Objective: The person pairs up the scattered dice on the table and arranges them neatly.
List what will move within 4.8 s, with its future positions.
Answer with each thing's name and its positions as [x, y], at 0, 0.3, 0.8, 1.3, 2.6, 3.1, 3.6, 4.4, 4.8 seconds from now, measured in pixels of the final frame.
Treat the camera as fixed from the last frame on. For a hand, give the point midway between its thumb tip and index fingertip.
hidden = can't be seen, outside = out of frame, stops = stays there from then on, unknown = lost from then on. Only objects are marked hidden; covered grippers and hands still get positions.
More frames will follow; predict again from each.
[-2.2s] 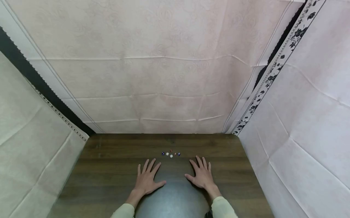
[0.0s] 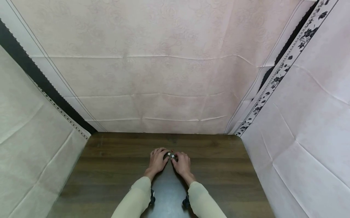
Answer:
white die: [173, 156] [173, 156] [174, 157] [177, 162] [178, 179] stops
right hand: [171, 157] [171, 157] [173, 159] [176, 163] [178, 180] stops

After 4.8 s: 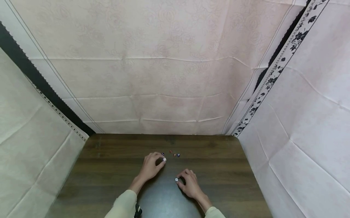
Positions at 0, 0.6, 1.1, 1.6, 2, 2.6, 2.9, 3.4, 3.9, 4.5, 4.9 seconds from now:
white die: [165, 159] [165, 174] [168, 179] [171, 180] [173, 180] stops
left hand: [164, 161] [164, 176] [167, 181] [170, 181] [172, 181] stops
right hand: [175, 180] [175, 181] [175, 180] [175, 180] [175, 180] [175, 180] [175, 180] [175, 181] [175, 180] [178, 167] [179, 159]

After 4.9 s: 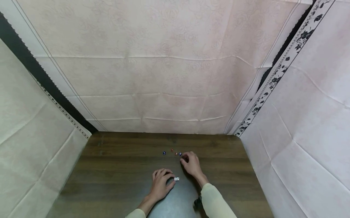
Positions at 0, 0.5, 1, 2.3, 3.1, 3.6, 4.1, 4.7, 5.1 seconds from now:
blue die: [180, 154] [180, 154] [180, 154] [184, 157] [179, 168] [178, 171] stops
right hand: [180, 158] [179, 154] [179, 155] [182, 159] [178, 170] stops

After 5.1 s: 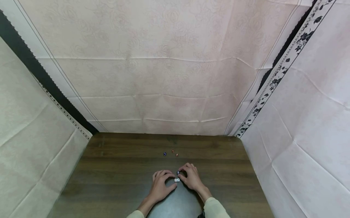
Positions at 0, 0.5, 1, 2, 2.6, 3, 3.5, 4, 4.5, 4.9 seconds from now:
blue die: [165, 154] [165, 154] [165, 154] [165, 154] [165, 154] [165, 155] [168, 160] [172, 168] [175, 172] [176, 172]
left hand: [175, 180] [170, 169] [165, 158] [164, 155] [164, 155] [165, 156] [167, 162] [171, 170] [174, 173] [174, 173]

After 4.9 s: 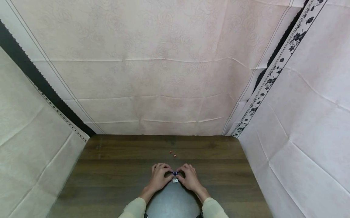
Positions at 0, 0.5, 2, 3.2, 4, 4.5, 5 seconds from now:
right hand: [175, 174] [175, 174] [176, 172] [174, 157] stops

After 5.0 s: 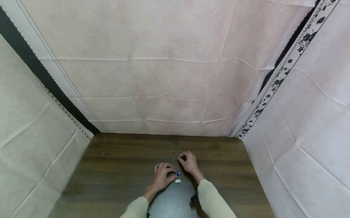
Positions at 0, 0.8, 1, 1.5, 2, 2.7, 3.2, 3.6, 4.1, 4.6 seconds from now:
small red die: [179, 158] [179, 167] stops
left hand: [176, 174] [176, 175] [176, 175] [176, 174] [176, 175] [173, 171] [169, 159] [169, 153] [173, 152] [173, 152]
right hand: [177, 158] [178, 167] stops

